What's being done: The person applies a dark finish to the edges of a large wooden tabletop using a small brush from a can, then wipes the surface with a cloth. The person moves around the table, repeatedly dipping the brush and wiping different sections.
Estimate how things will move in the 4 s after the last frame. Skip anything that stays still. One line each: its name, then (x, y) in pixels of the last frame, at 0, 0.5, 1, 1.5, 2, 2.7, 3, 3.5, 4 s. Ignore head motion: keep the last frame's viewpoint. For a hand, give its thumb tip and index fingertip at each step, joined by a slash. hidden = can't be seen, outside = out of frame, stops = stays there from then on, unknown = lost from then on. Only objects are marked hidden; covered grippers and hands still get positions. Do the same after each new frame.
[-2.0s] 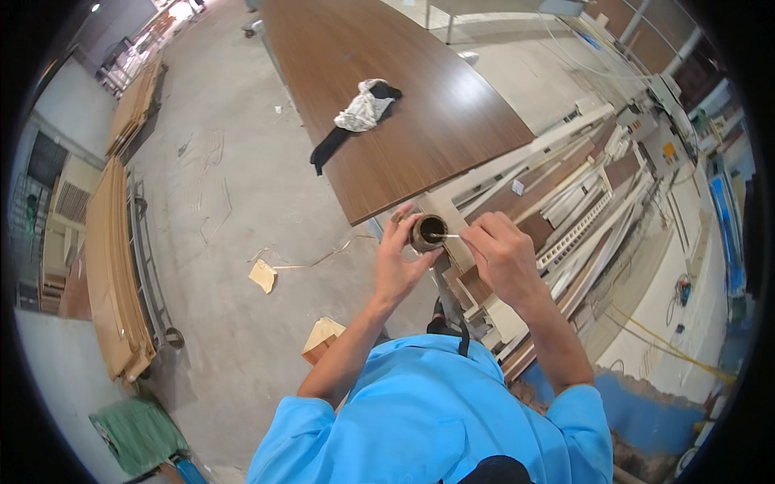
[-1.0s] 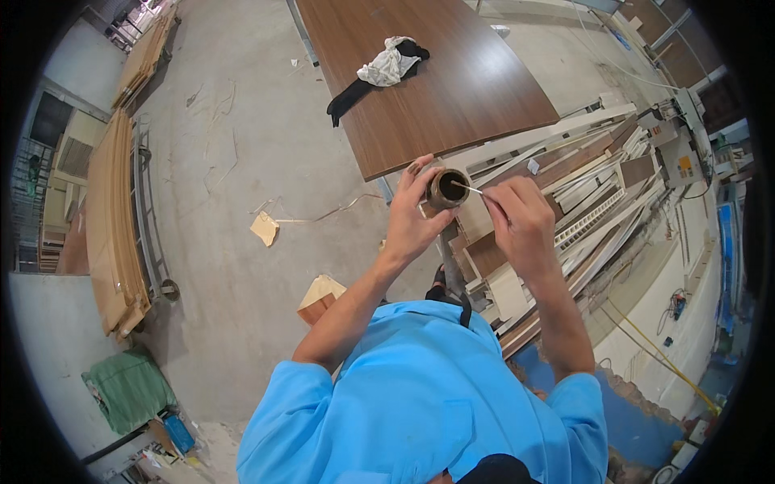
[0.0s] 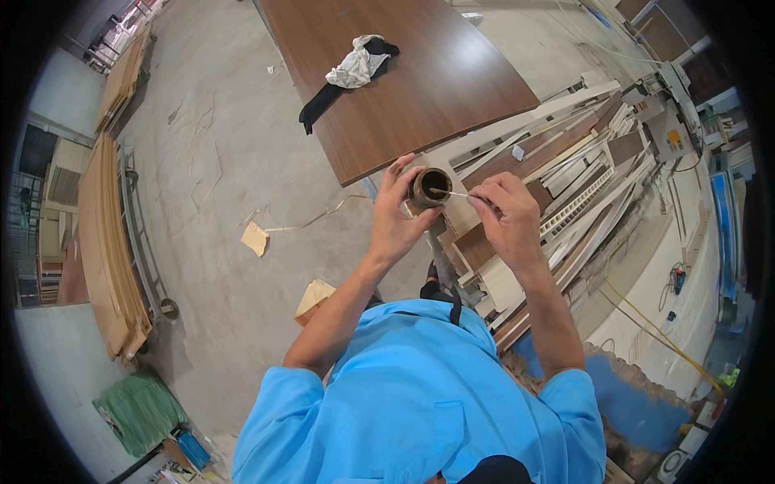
small open jar of dark finish: (430, 188) (447, 185) (490, 160) (515, 176) (519, 180) (518, 183) (515, 187) (507, 194) (492, 200)
small thin brush: (453, 194) (476, 187) (526, 174) (550, 107) (543, 97) (525, 107) (530, 105) (504, 114) (497, 118)
left hand: (442, 209)/(428, 168) (455, 204)/(446, 163) (499, 180)/(489, 143) (521, 191)/(513, 165) (526, 193)/(517, 170) (524, 196)/(518, 172) (521, 201)/(514, 177) (513, 209)/(507, 183) (498, 214)/(492, 187)
right hand: (480, 198)/(481, 190) (497, 200)/(497, 191) (527, 176)/(526, 174) (553, 114)/(552, 113) (544, 102)/(542, 101) (529, 109)/(528, 108) (533, 109)/(532, 108) (515, 117)/(513, 116) (503, 122)/(503, 120)

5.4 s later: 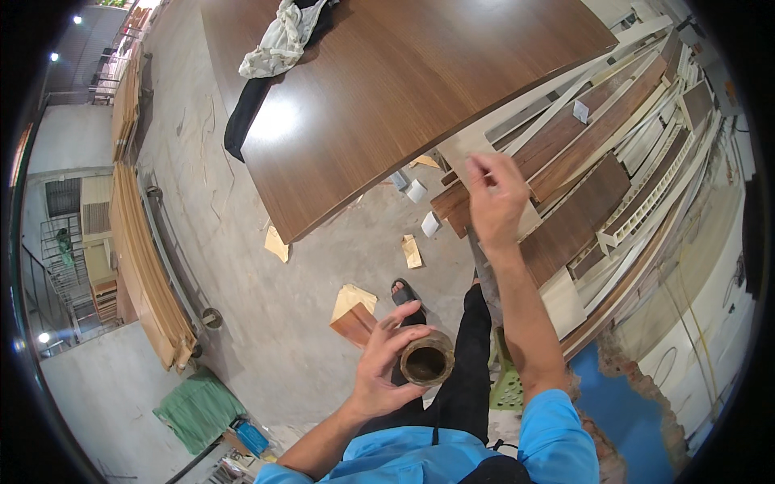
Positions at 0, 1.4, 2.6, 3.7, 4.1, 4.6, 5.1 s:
small open jar of dark finish: (427, 359) (352, 377) (329, 377) (312, 378) stops
small thin brush: (463, 154) (359, 217) hidden hidden hidden (308, 255) (316, 245)
left hand: (433, 381)/(429, 330) (368, 395)/(347, 350) (346, 398)/(324, 355) (328, 396)/(303, 356) (321, 398)/(297, 357) (325, 397)/(303, 356) (326, 396)/(305, 354)
right hand: (472, 162)/(473, 158) (363, 228)/(361, 221) (347, 241)/(346, 236) (301, 272)/(299, 266) (301, 276)/(299, 270) (314, 263)/(313, 257) (317, 259)/(317, 253)

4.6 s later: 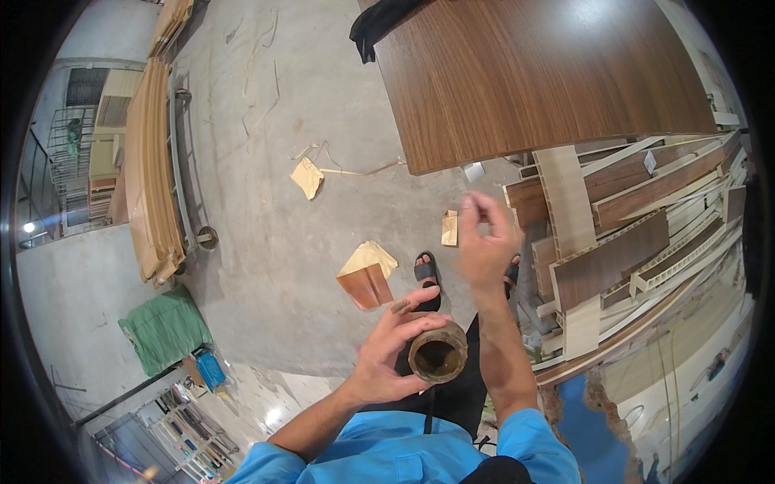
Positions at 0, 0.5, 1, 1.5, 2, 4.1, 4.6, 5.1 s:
small open jar of dark finish: (438, 352) (441, 350) (472, 346) (556, 334) (618, 319) (698, 297) stops
small thin brush: (464, 188) (479, 179) (589, 152) (630, 150) (665, 142) (727, 148) (720, 146) (726, 141)
left hand: (443, 378)/(442, 319) (449, 376)/(450, 317) (482, 375)/(482, 310) (557, 363)/(567, 302) (614, 347)/(626, 288) (690, 322)/(701, 274) stops
right hand: (470, 201)/(468, 193) (473, 197)/(476, 190) (576, 171)/(578, 168) (637, 163)/(638, 159) (669, 156)/(669, 153) (725, 156)/(722, 153) (720, 154)/(716, 151) (726, 153)/(720, 146)

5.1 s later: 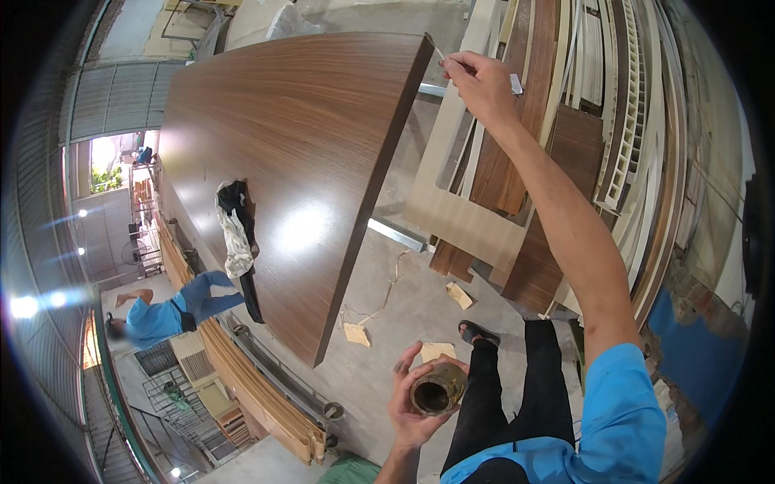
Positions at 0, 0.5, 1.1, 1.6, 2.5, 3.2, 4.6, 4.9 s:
small open jar of dark finish: (437, 390) (438, 392) (386, 448) (387, 461) (391, 459) (388, 459) outside outside
small thin brush: (436, 50) (445, 91) (381, 368) (331, 389) (335, 385) (339, 386) (373, 471) outside
left hand: (465, 405)/(433, 365) (466, 410)/(436, 370) (398, 455)/(375, 437) (396, 466)/(377, 453) (401, 464)/(380, 452) (398, 464)/(378, 452) outside outside
right hand: (451, 65)/(445, 68) (458, 89)/(456, 91) (386, 369)/(385, 366) (335, 392)/(334, 390) (340, 388)/(339, 385) (341, 389)/(340, 386) (372, 472)/(375, 469) outside

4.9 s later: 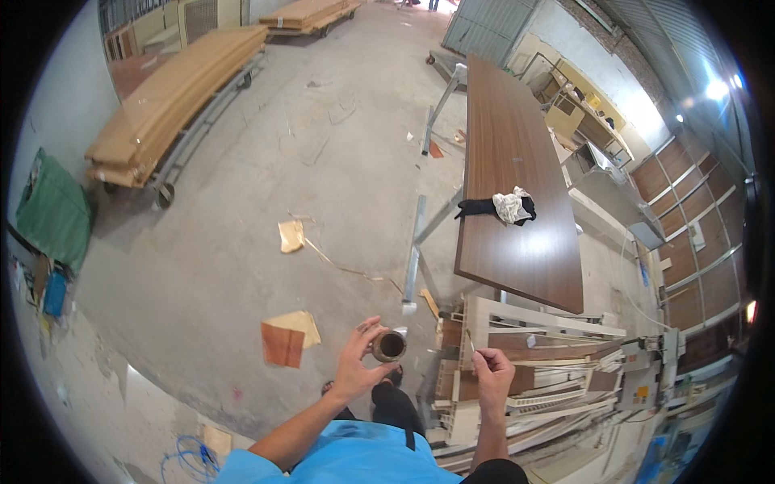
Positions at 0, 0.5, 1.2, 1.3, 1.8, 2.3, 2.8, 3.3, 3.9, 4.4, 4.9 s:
small open jar of dark finish: (389, 346) (484, 288) (479, 237) (470, 230) (444, 187) (539, 205) (559, 214) (504, 217) (421, 231) (443, 235) (452, 218)
small thin brush: (471, 342) (531, 261) (471, 218) (458, 213) (432, 163) (536, 185) (558, 196) (496, 195) (409, 202) (432, 210) (446, 194)
white and black cloth rag: (509, 208) (509, 208) (509, 208) (509, 208) (517, 181) (519, 204) (573, 294) (559, 300) (306, 259) (452, 259) (486, 312)
left hand: (397, 365)/(388, 329) (489, 311)/(486, 270) (485, 258)/(483, 224) (474, 250)/(473, 216) (456, 201)/(437, 174) (548, 216)/(528, 192) (566, 224)/(551, 203) (513, 228)/(497, 207) (439, 242)/(402, 214) (458, 246)/(429, 219) (463, 230)/(441, 204)
right hand: (475, 355)/(475, 353) (535, 273)/(536, 272) (486, 227)/(482, 230) (473, 220)/(468, 224) (512, 179)/(518, 178) (536, 197)/(537, 195) (588, 283)/(590, 291) (566, 285)/(563, 291) (325, 255)/(329, 254) (467, 249)/(473, 258) (500, 301)/(506, 303)

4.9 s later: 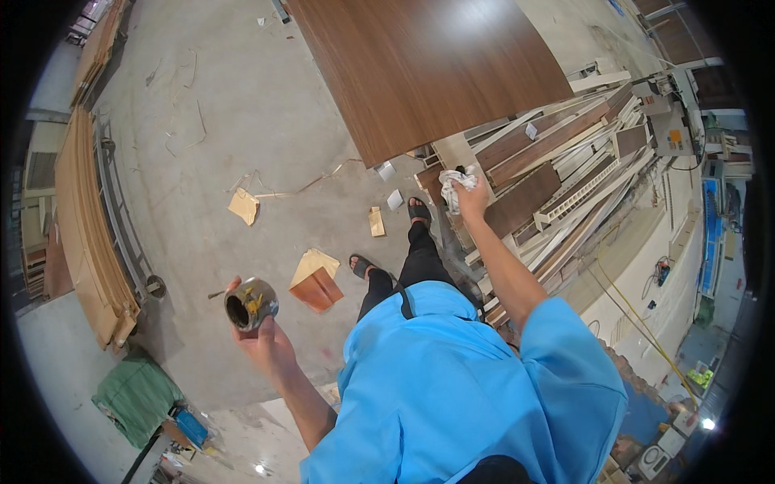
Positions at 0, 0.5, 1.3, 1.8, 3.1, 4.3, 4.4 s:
small open jar of dark finish: (249, 305) (335, 203) (440, 82) (474, 55) (409, 78) (252, 311) (252, 314)
small thin brush: (218, 294) (296, 176) (418, 48) (458, 23) (385, 47) (220, 306) (221, 310)
white and black cloth rag: (455, 188) (426, 122) (493, 70) (604, 96) (561, 98) (334, 273) (395, 208)
left hand: (269, 316)/(232, 287) (360, 218)/(311, 179) (463, 97)/(418, 64) (496, 69)/(453, 41) (435, 87)/(383, 64) (268, 320)/(236, 297) (269, 323)/(237, 301)
right hand: (457, 184)/(468, 178) (403, 158)/(400, 151) (476, 99)/(474, 92) (608, 91)/(607, 98) (563, 92)/(566, 92) (345, 267)/(332, 256) (414, 204)/(405, 189)

